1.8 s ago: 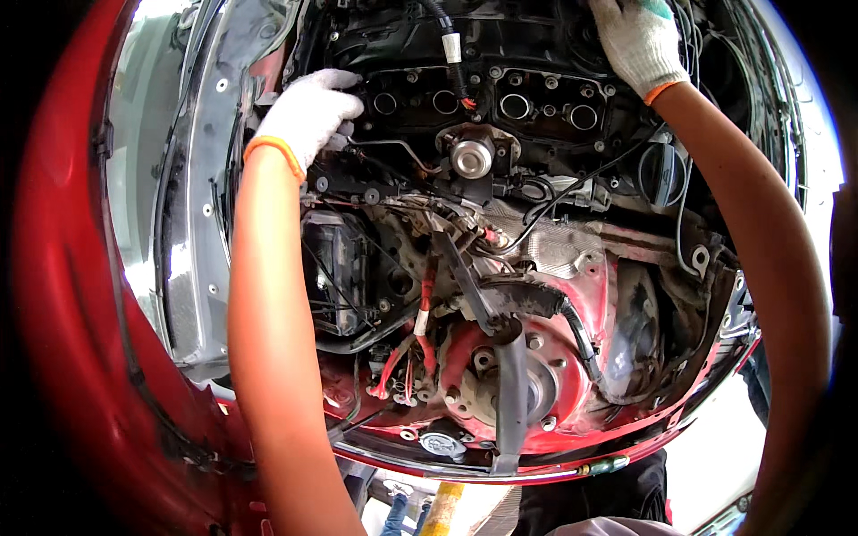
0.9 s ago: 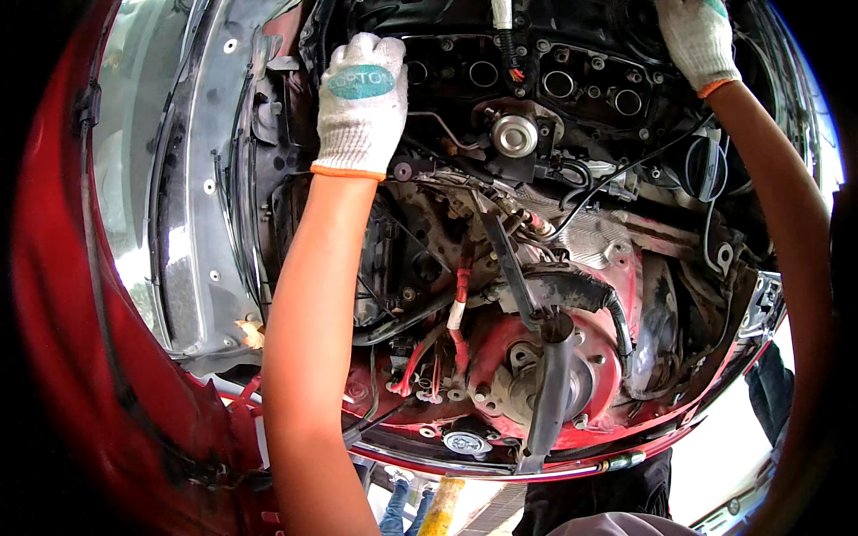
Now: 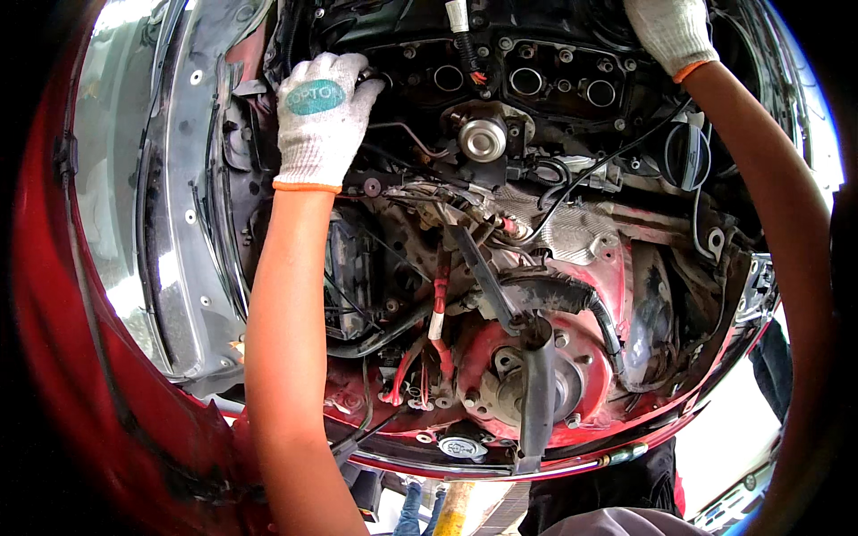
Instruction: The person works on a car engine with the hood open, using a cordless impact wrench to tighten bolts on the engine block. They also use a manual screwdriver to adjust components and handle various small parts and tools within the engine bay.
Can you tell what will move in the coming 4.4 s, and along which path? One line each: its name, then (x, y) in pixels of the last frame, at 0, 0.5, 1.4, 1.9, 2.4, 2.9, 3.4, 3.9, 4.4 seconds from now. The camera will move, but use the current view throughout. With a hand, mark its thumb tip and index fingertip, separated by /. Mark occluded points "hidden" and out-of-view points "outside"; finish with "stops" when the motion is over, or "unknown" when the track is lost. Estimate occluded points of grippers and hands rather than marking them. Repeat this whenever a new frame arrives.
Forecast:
black-handled metal socket wrench: hidden hidden hidden (351, 162) (341, 126) hidden hidden hidden hidden
left hand: (369, 82)/(358, 62) (372, 71)/(356, 66) (361, 67)/(344, 66) (505, 214)/(482, 150) (351, 174)/(340, 146) (395, 87)/(396, 87) (421, 39)/(443, 46) (414, 62)/(403, 56) (437, 60)/(427, 52)
right hand: outside outside outside (513, 276)/(499, 165) outside outside outside outside outside

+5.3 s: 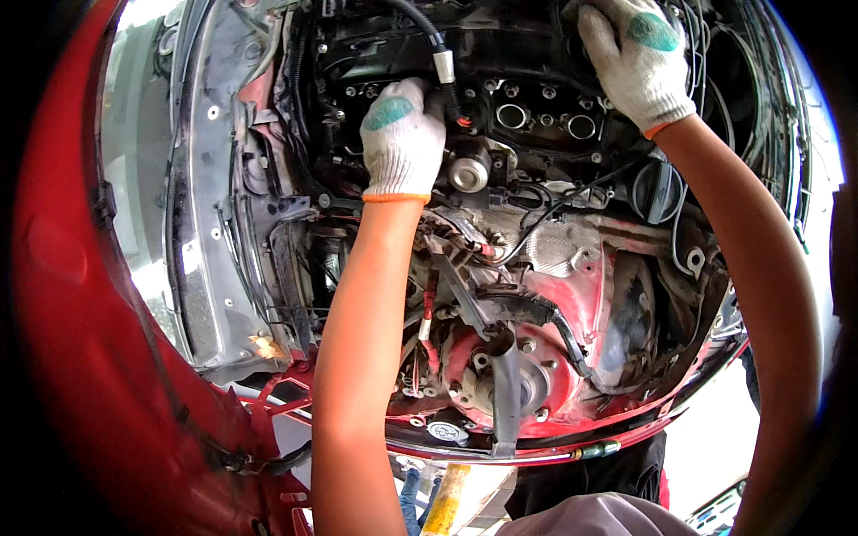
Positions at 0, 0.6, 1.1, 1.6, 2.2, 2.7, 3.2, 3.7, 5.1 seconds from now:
left hand: (429, 106)/(420, 92) (435, 100)/(421, 93) (435, 100)/(422, 90) (427, 103)/(389, 102) (394, 87)/(372, 89) (381, 82)/(371, 90) (495, 110)/(491, 89) (503, 98)/(492, 88) (563, 107)/(549, 94)
right hand: (588, 12)/(583, 12) (587, 20)/(580, 18) (590, 14)/(582, 10) (584, 18)/(581, 14) (578, 17)/(581, 12) (568, 14)/(576, 14) stops

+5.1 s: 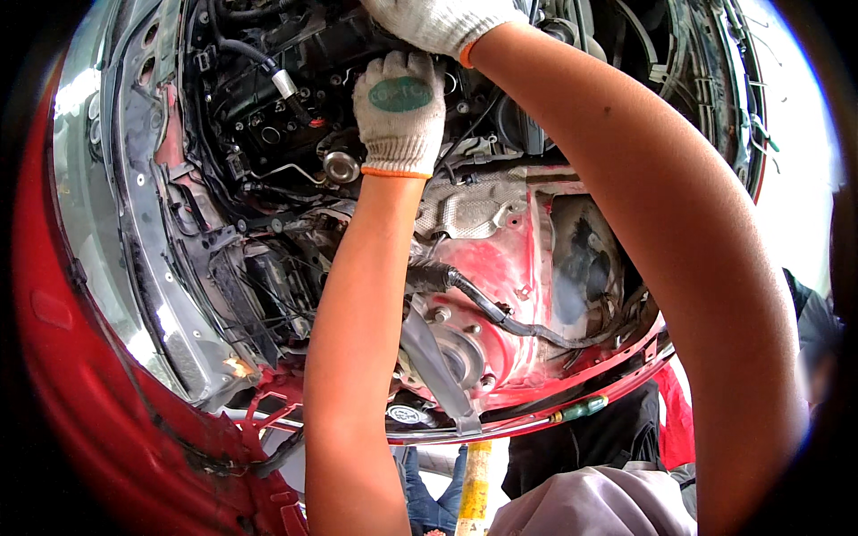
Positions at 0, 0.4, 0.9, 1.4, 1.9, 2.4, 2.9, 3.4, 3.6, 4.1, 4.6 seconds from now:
silver injector hold-down bracket: hidden hidden hidden hidden hidden hidden hidden hidden outside outside (757, 107)
silver injector hold-down bracket: hidden hidden hidden hidden hidden hidden hidden hidden outside outside (757, 107)
left hand: (433, 68)/(414, 61) (431, 65)/(417, 66) (205, 242)/(274, 194) (446, 312)/(411, 289) (380, 297)/(345, 284) (361, 297)/(326, 299) outside outside outside outside (767, 118)/(755, 109)
right hand: outside outside outside outside (735, 313)/(720, 300) (803, 220)/(799, 223) (750, 22)/(736, 12) (729, 3)/(722, 3) (735, 6)/(727, 6) outside unknown

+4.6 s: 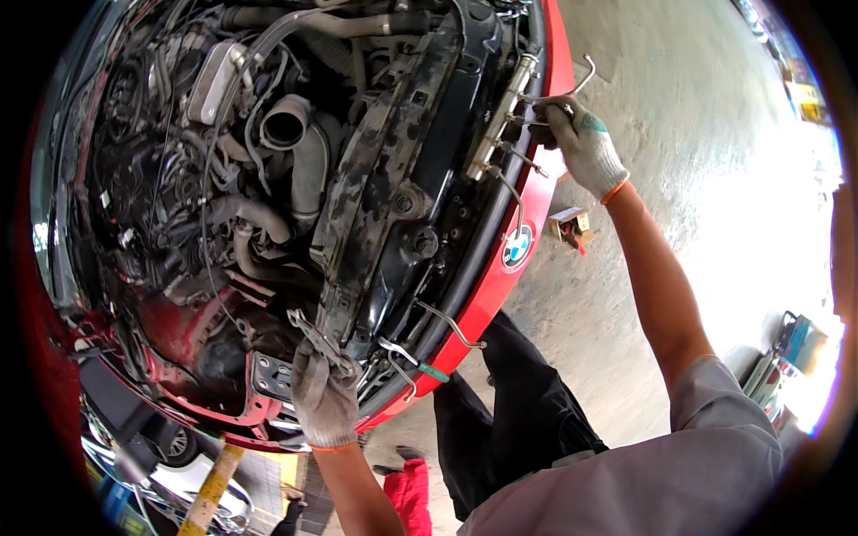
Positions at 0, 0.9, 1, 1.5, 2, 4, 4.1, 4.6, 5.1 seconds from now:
silver injector hold-down bracket: (320, 342) (329, 356) (339, 351) (254, 356) (182, 346) (156, 197) stops
silver injector hold-down bracket: (320, 342) (334, 350) (345, 345) (259, 351) (180, 337) (121, 146) (119, 148) stops
metal fuel rail with bent pipes: (501, 117) (469, 125) (469, 125) (469, 125) hidden hidden hidden hidden hidden
left hand: (317, 357)/(315, 342) (328, 373)/(330, 364) (337, 369)/(341, 358) (256, 367)/(263, 354) (187, 356)/(192, 348) (158, 208)/(158, 202) (161, 206)/(159, 203) (164, 206)/(159, 203) (152, 222)/(151, 214)
right hand: (547, 112)/(537, 111) (510, 209)/(493, 207) (420, 305)/(405, 291) (247, 358)/(260, 346) (188, 353)/(177, 334) (121, 157)/(125, 142) (119, 160)/(125, 146) (116, 157)/(128, 143) (113, 161)/(126, 149)

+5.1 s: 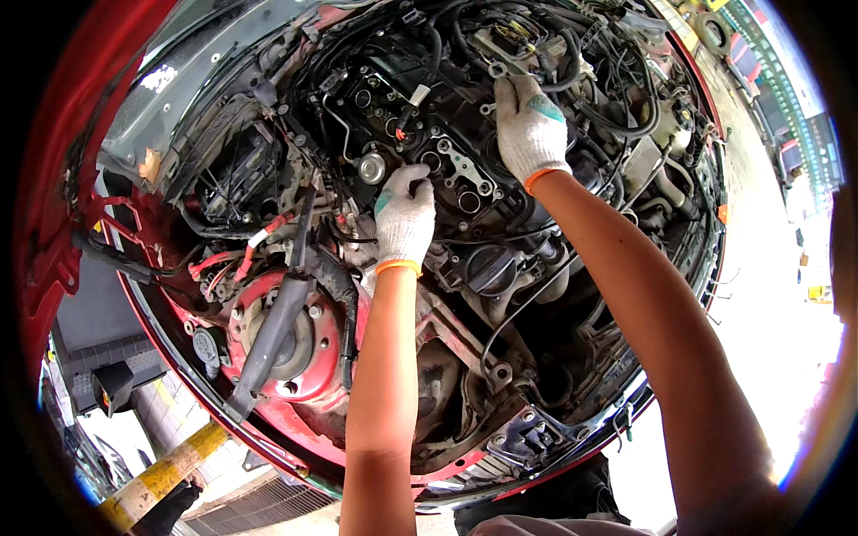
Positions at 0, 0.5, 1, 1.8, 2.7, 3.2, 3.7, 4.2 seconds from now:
left hand: (425, 182)/(422, 170) (456, 183)/(444, 172) (456, 178)/(448, 171) (455, 178)/(449, 171) (453, 187)/(445, 169) stops
right hand: (503, 83)/(508, 89) (502, 84)/(507, 86) (502, 85)/(507, 87) (503, 85)/(508, 88) (510, 89)/(507, 85) (508, 87)/(507, 87) (504, 83)/(509, 87) (507, 103)/(505, 78)

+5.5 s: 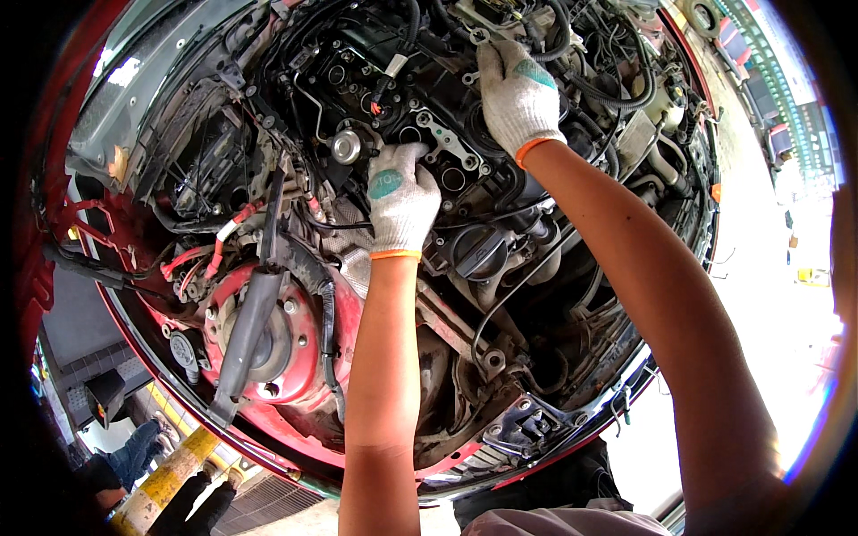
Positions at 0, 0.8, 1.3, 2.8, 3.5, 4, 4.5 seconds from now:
left hand: (421, 165)/(422, 150) (425, 166)/(421, 149) (430, 163)/(423, 150) (438, 160)/(430, 148) (433, 158)/(426, 150) (433, 157)/(425, 148) (434, 148)/(419, 132)

